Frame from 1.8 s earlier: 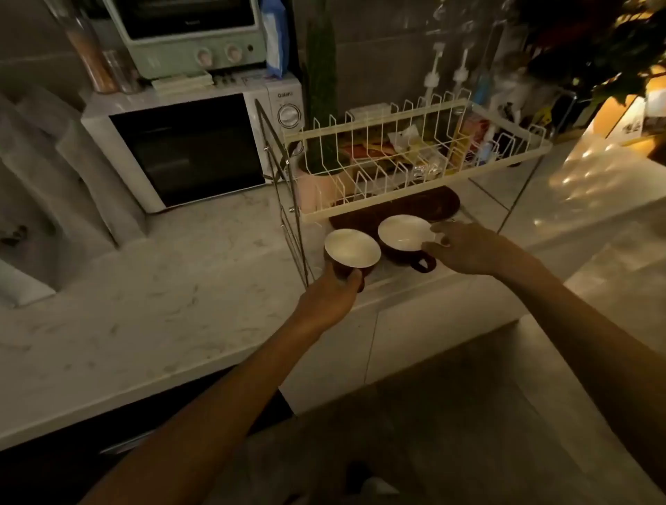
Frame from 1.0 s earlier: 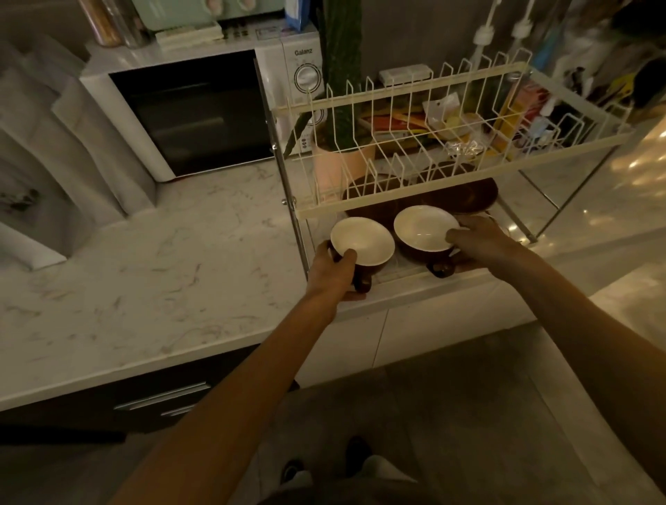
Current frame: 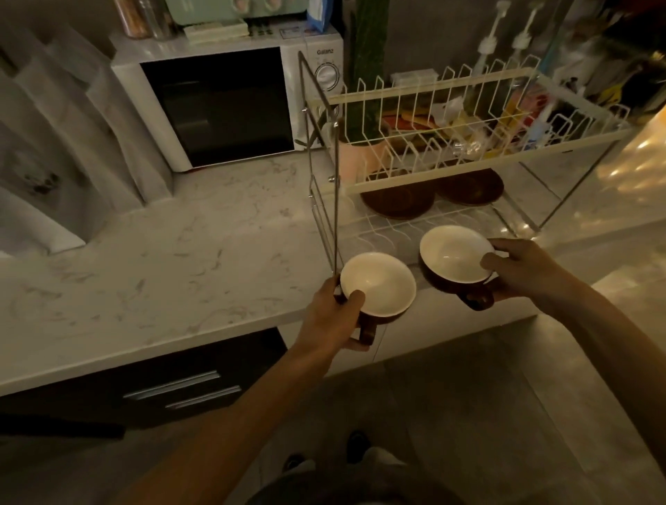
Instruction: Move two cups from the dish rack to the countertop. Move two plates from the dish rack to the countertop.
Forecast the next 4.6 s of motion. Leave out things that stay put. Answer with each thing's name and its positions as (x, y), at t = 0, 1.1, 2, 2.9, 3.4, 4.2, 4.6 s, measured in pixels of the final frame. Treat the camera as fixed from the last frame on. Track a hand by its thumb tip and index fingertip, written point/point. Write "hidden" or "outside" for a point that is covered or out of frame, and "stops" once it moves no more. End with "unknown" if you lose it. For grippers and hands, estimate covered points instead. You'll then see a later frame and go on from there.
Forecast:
brown cup with white interior: (378, 289) (170, 296) (119, 264) (107, 255) (103, 253) (92, 253) (92, 253)
brown cup with white interior: (457, 260) (249, 273) (179, 238) (154, 228) (147, 225) stops
left hand: (362, 294)/(349, 272) (132, 316)/(120, 302) (84, 275)/(84, 271) (70, 262)/(70, 260) (64, 252)/(55, 253) (191, 277)/(201, 254) (273, 303)/(280, 273)
right hand: (480, 262)/(470, 246) (273, 272)/(271, 255) (196, 236)/(204, 230) (169, 227)/(179, 222) (163, 223)/(174, 221) (218, 263)/(224, 247) (288, 290)/(283, 272)

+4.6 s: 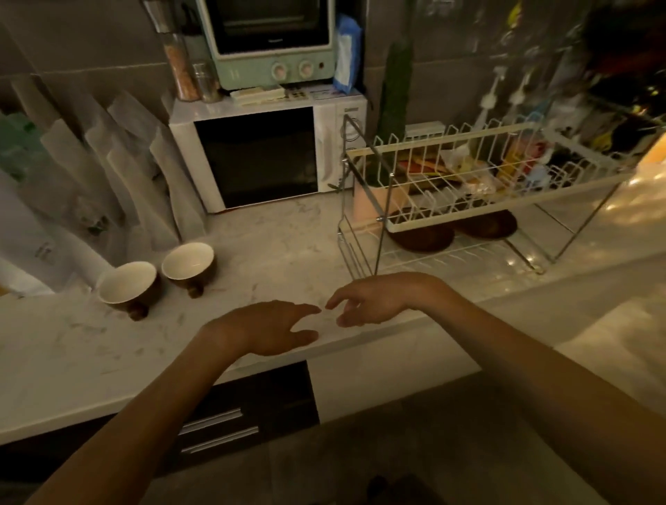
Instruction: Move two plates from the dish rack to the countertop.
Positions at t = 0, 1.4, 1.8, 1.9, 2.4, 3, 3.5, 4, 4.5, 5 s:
dark brown saucer: (420, 231) (420, 231) (418, 234) (418, 234) (415, 237) (440, 277) (418, 331) (334, 346) (251, 328) (247, 315)
left hand: (322, 332)/(323, 304) (411, 233)/(397, 243) unknown
right hand: (335, 320)/(326, 303) (488, 223)/(486, 227) unknown

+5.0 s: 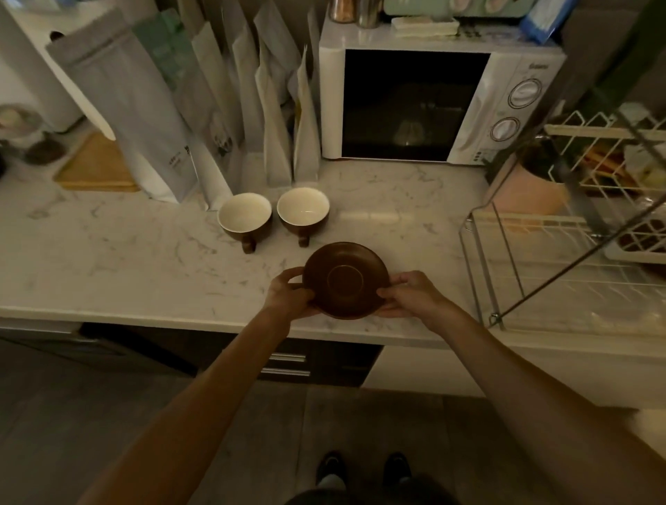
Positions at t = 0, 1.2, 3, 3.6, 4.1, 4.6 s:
dark brown saucer: (642, 239) (642, 239) hidden hidden (622, 276) (609, 334)
left hand: (315, 296)/(310, 271) (325, 275)/(315, 255) unknown
right hand: (377, 293)/(375, 289) (394, 275)/(401, 273) unknown

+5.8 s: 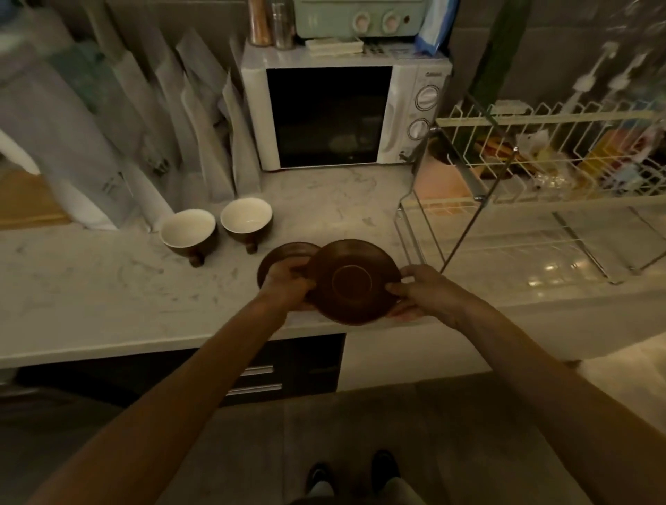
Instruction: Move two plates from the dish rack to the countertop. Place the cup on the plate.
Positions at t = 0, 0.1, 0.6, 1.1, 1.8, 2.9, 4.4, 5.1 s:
brown cup with white interior: (247, 221) (247, 221) (247, 221) (247, 221) (247, 221) (247, 221) (312, 193) (342, 206)
dark brown saucer: (352, 281) (346, 264) (341, 215) (339, 218) stops
left hand: (316, 284)/(320, 258) (310, 266)/(317, 245) (314, 222)/(307, 212) (311, 224)/(307, 217) (312, 228)/(307, 219) (231, 225)/(228, 230) (297, 203)/(285, 195) (327, 211)/(323, 208)
right hand: (385, 286)/(386, 279) (380, 269)/(382, 262) (370, 223)/(365, 220) (363, 222)/(363, 222) (364, 226)/(368, 225) (283, 204)/(288, 201) (332, 191)/(333, 190) (360, 202)/(363, 203)

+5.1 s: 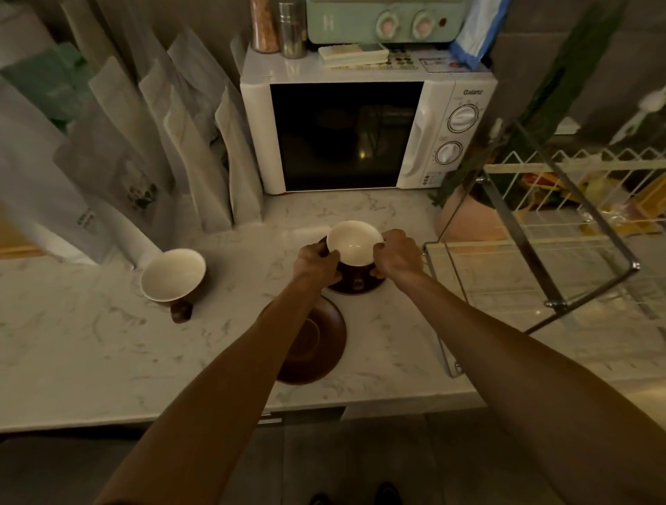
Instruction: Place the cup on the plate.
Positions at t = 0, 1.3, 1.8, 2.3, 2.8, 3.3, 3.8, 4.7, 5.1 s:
brown cup with white interior: (174, 279) (174, 279) (174, 279) (174, 279) (179, 277) (189, 275) (259, 297) (298, 323) (297, 324)
left hand: (338, 255)/(333, 247) (325, 258)/(312, 247) (214, 277)/(208, 261) (129, 304)/(108, 285) (158, 288)/(146, 272) (167, 285)/(153, 266) (237, 311)/(226, 284) (276, 336)/(270, 306) (273, 327)/(260, 305)
right hand: (377, 245)/(380, 244) (367, 248)/(378, 240) (259, 269)/(257, 247) (198, 268)/(205, 255) (198, 265)/(198, 251) (213, 266)/(208, 251) (289, 289)/(281, 271) (325, 320)/(319, 298) (321, 312)/(328, 295)

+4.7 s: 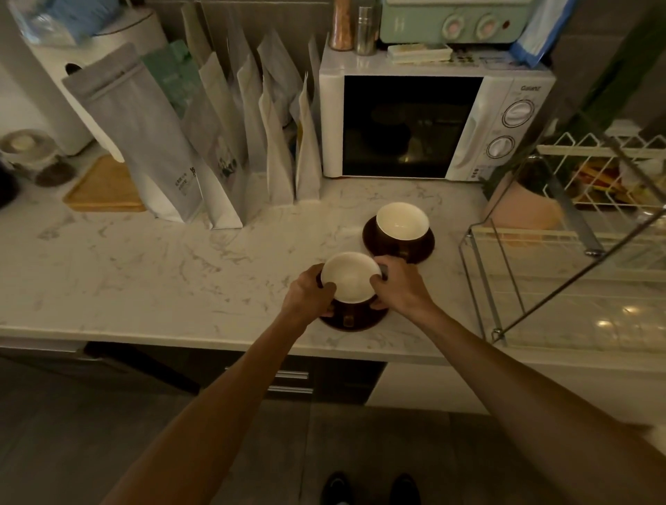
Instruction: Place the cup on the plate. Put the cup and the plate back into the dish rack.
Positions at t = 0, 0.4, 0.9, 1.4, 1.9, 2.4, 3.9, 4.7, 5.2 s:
brown cup with white interior: (351, 280) (350, 282) (350, 283) (356, 291) (393, 332) (503, 397) outside outside outside
dark brown saucer: (353, 305) (353, 305) (350, 304) (354, 313) (386, 350) (479, 409) (664, 302) outside outside
left hand: (333, 286)/(328, 264) (330, 279)/(319, 262) (327, 278)/(322, 274) (332, 288)/(326, 281) (366, 328)/(361, 315) (474, 387)/(464, 369) outside/(648, 275) outside/(660, 274) outside
right hand: (375, 279)/(370, 261) (373, 270)/(379, 260) (373, 273)/(376, 269) (380, 284)/(377, 277) (422, 326)/(421, 313) (540, 395)/(531, 378) outside outside outside

